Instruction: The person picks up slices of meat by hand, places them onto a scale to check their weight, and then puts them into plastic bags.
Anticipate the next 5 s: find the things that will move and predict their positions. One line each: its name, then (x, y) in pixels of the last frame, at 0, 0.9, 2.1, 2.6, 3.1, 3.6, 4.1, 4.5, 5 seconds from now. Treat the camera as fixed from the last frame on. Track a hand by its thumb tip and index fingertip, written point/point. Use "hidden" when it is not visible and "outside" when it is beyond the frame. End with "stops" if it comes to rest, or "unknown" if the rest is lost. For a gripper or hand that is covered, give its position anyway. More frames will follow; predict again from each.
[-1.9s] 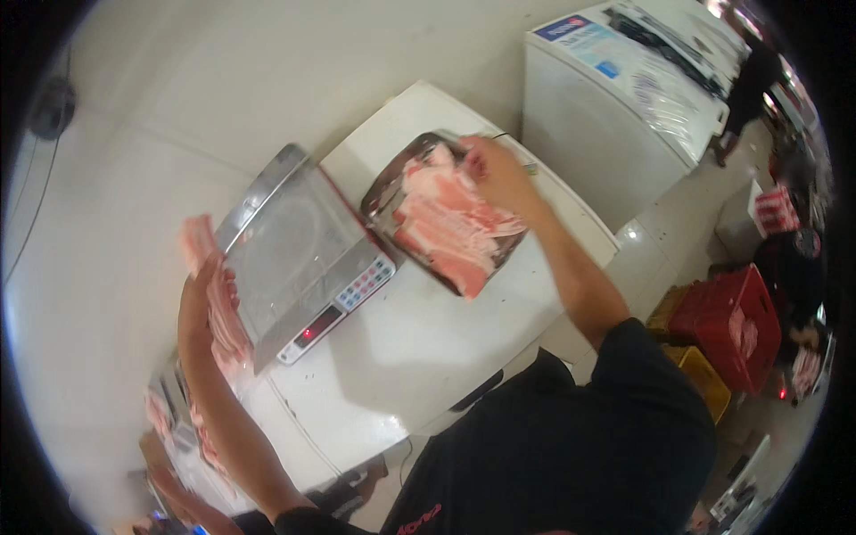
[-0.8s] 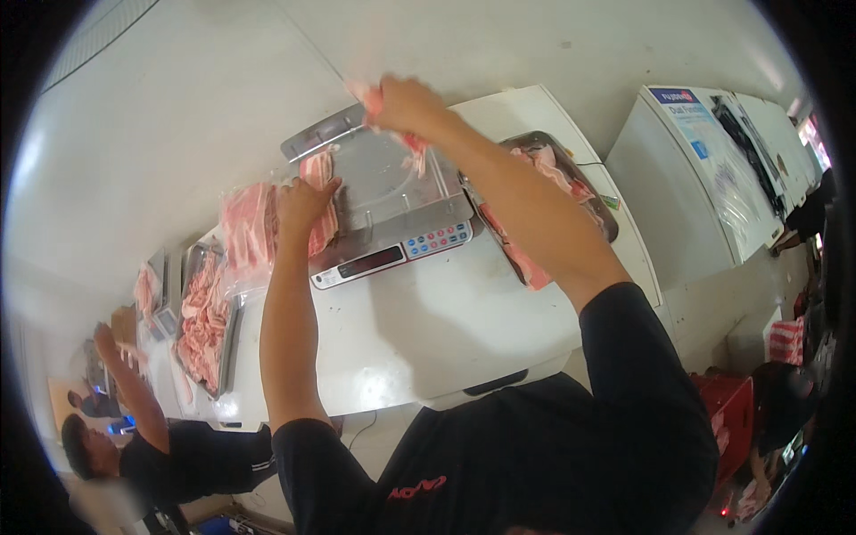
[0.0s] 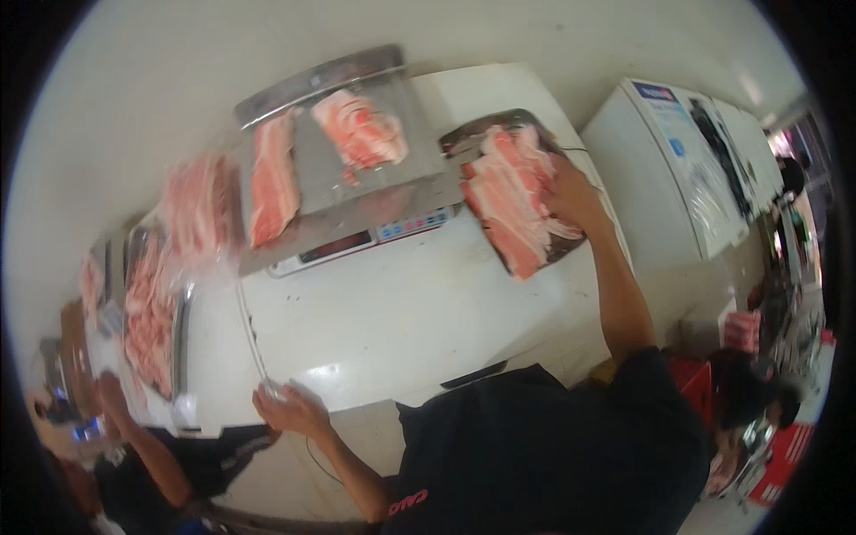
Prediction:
pork belly slice: (535, 160) (502, 152) (393, 117) (393, 117) (393, 117) (393, 117) (393, 117) (393, 117) (405, 108)
clear plastic bag with label: hidden hidden hidden hidden hidden (697, 190) (697, 196) (477, 213) (324, 341)
left hand: (287, 387)/(264, 386) (284, 386)/(268, 383) (287, 385)/(271, 380) (284, 391)/(272, 386) (270, 408)/(259, 400) (261, 391)/(252, 396) (255, 392)/(245, 391) (406, 298)/(389, 260) (297, 372)/(277, 356)
right hand: (543, 187)/(552, 159) (510, 161)/(518, 138) (434, 88)/(436, 76) (600, 192)/(599, 187) (671, 144)/(672, 143) (697, 188)/(714, 192) (716, 178)/(717, 180) (507, 278)/(488, 261) (400, 104)/(422, 91)

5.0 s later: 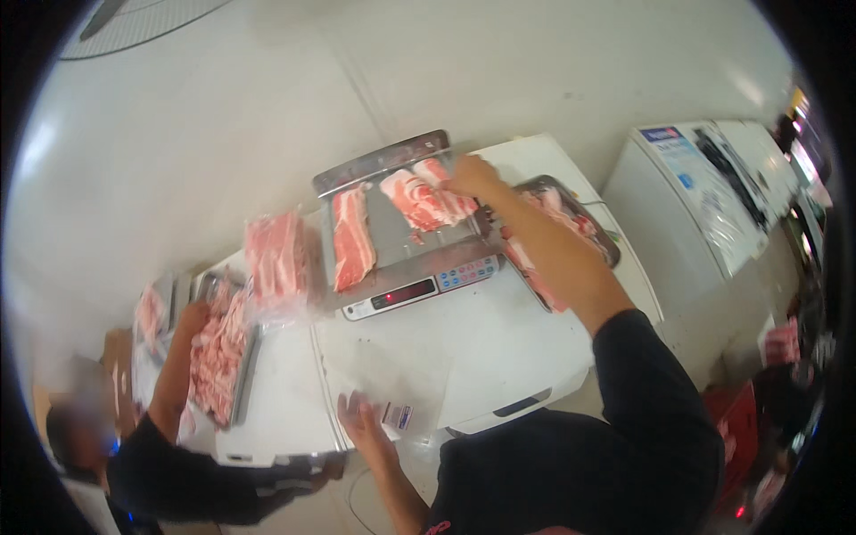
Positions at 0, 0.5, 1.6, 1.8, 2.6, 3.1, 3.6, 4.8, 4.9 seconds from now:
bunch of fatty pork slices: (417, 201) (417, 201) (417, 201) (417, 201) (417, 201) (417, 201) (417, 201) (391, 214) (386, 194)
pork belly slice: (447, 186) (450, 183) (436, 189) (426, 182) (486, 395) (429, 404) (371, 409) stops
clear plastic bag with label: (388, 381) (384, 387) (413, 376) (410, 377) (396, 379) (404, 395) (401, 380) hidden hidden
left hand: (363, 405)/(343, 395) (435, 422)/(414, 401) (450, 383)/(448, 379) (452, 386)/(447, 382) (457, 392)/(451, 385) (402, 398)/(392, 379) (381, 381)/(354, 359) (403, 367)/(389, 358) (428, 352)/(407, 341)
right hand: (443, 183)/(458, 170) (443, 188)/(453, 174) (444, 208)/(441, 173) (428, 202)/(423, 173) (508, 390)/(486, 377) (405, 399)/(396, 389) (475, 270)/(482, 266) (394, 183)/(385, 175) (397, 169)/(393, 154)

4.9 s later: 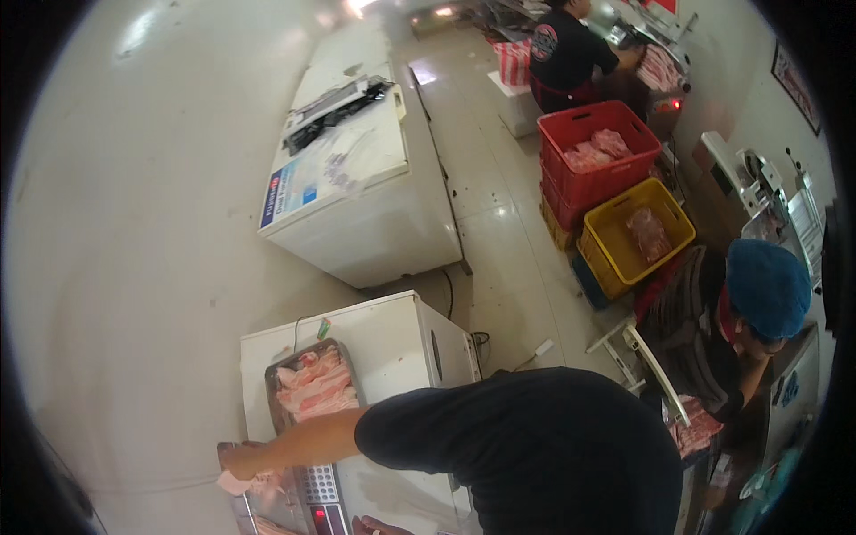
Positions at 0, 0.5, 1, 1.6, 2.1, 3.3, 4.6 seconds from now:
bunch of fatty pork slices: (251, 479) (377, 476) (432, 497) (408, 523) (405, 515) (414, 513) (399, 518)
clear plastic bag with label: hidden hidden outside (414, 522) (422, 508) (420, 522) (416, 517)
left hand: (366, 516)/(361, 520) (399, 511)/(395, 515) (452, 508)/(443, 507) (439, 501)/(426, 503) outside (448, 505)/(438, 518) (417, 534)/(404, 533)
right hand: (229, 469)/(219, 464) (365, 486)/(330, 497) (430, 483)/(410, 495) (416, 503)/(403, 512) (408, 512)/(393, 504) (444, 512)/(421, 504) outside

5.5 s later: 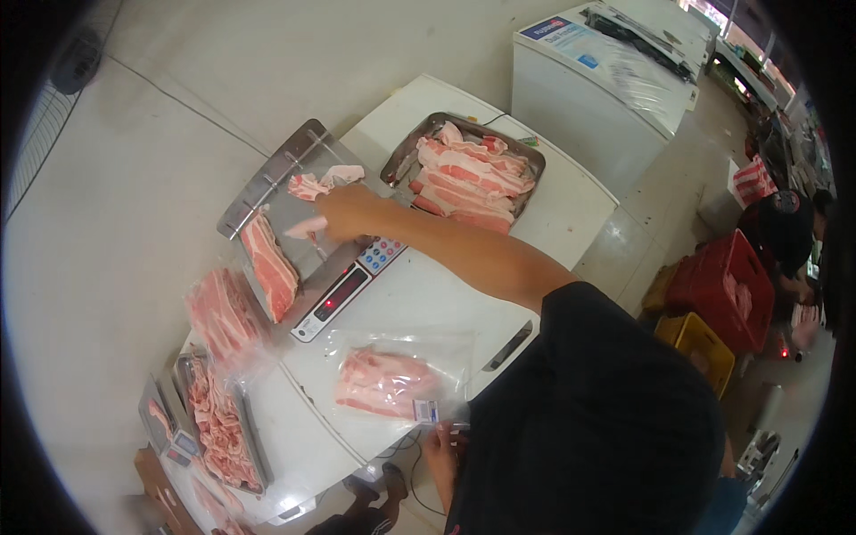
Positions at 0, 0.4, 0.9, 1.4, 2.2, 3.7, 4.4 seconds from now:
clear plastic bag with label: (399, 379) (400, 385) (253, 264) (317, 215) stops
pale fatty pork slice: (325, 223) (490, 152) (506, 159) hidden hidden hidden hidden
streaky pork belly slice: hidden hidden (433, 164) (381, 106) (329, 203) stops
narrow pork belly slice: hidden hidden hidden hidden (435, 149) (341, 151) (337, 177)
left hand: (438, 423)/(454, 428) (429, 442)/(423, 428) (167, 316)/(204, 257) (291, 303)/(294, 324) (372, 396)/(358, 399) (371, 401)/(363, 402) (361, 370)/(346, 372)
right hand: (334, 234)/(333, 215) (488, 159)/(483, 126) (450, 179)/(441, 159) (331, 85)/(342, 69) (444, 154)/(435, 135) (325, 135)/(323, 117) (325, 172)/(311, 149)

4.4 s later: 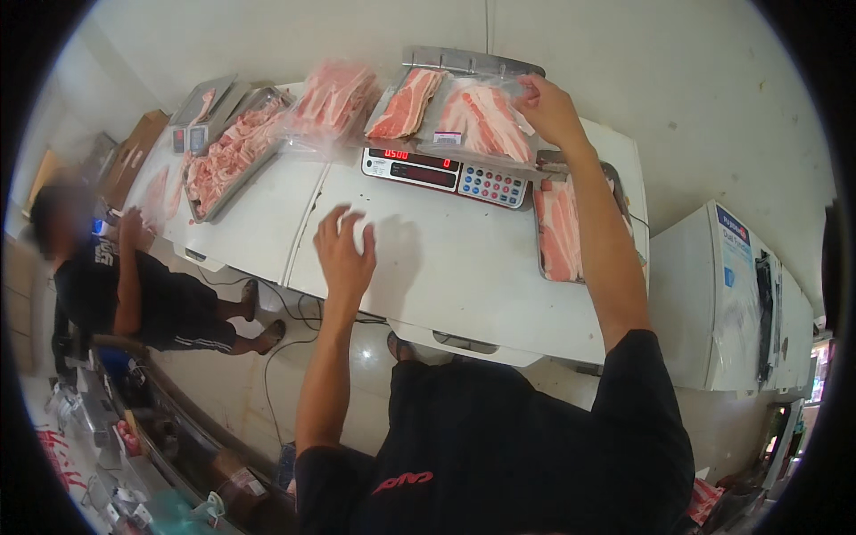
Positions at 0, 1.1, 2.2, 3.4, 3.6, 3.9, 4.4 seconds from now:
clear plastic bag with label: (471, 118) (389, 74) (337, 238) (349, 250) (351, 247) (341, 245) (336, 241)
small pork scraps: (495, 109) (495, 109) (495, 109) (495, 109) (498, 101) (495, 106) (472, 111)
streaky pork belly slice: (487, 120) (581, 115) (402, 323) (349, 212) stops
narrow pork belly slice: (515, 114) hidden (475, 127) stops
left hand: (370, 229)/(360, 216) (355, 9)/(354, 16) (359, 301)/(356, 292) (349, 254)/(348, 211) (348, 249)/(347, 210) (337, 273)/(335, 240) (344, 291)/(342, 265)
right hand: (512, 102)/(521, 81) (582, 103)/(560, 88) (410, 322)/(403, 298) (464, 133)/(480, 123) (492, 113)/(511, 111) (490, 113)/(498, 106) (465, 121)/(483, 104)

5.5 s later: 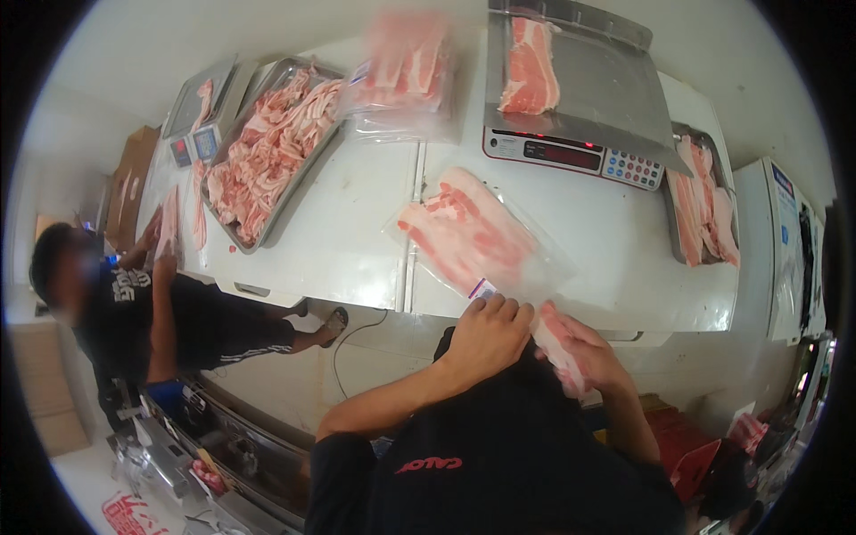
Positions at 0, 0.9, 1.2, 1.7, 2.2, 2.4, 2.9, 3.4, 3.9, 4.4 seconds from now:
stack of pork belly slices: (531, 66) (531, 66) (531, 66) (531, 66) (531, 66) (526, 60) (531, 64) (548, 54) stops
clear plastic bag with label: (475, 241) (469, 244) (475, 244) (460, 235) (483, 246) (478, 246) (489, 255) (529, 264) stops
narrow pork belly slice: (562, 353) (474, 238) (478, 241) hidden hidden hidden hidden hidden hidden hidden
lean pork belly slice: hidden hidden hidden hidden hidden hidden (563, 76) (631, 79) (674, 193) (730, 234)
lean pork belly slice: hidden hidden hidden hidden hidden hidden hidden hidden (656, 221) (675, 194)
pork belly slice: hidden hidden hidden hidden hidden hidden (556, 70) (600, 99) stops
left hand: (523, 328)/(517, 320) (461, 253)/(446, 207) (469, 271)/(455, 224) (477, 269)/(466, 271) (453, 244)/(430, 199) (452, 241)/(428, 195) (457, 224)/(440, 179) (635, 90)/(631, 67) (677, 208)/(678, 202) (683, 184)/(681, 161)
right hand: (561, 336)/(547, 316) (464, 233)/(459, 196) (486, 272)/(480, 248) (429, 219)/(416, 190) (558, 207)/(579, 208) (504, 71)/(536, 69) (569, 97)/(580, 68) (654, 69)/(648, 49) (693, 221)/(702, 207) (738, 202)/(741, 198)

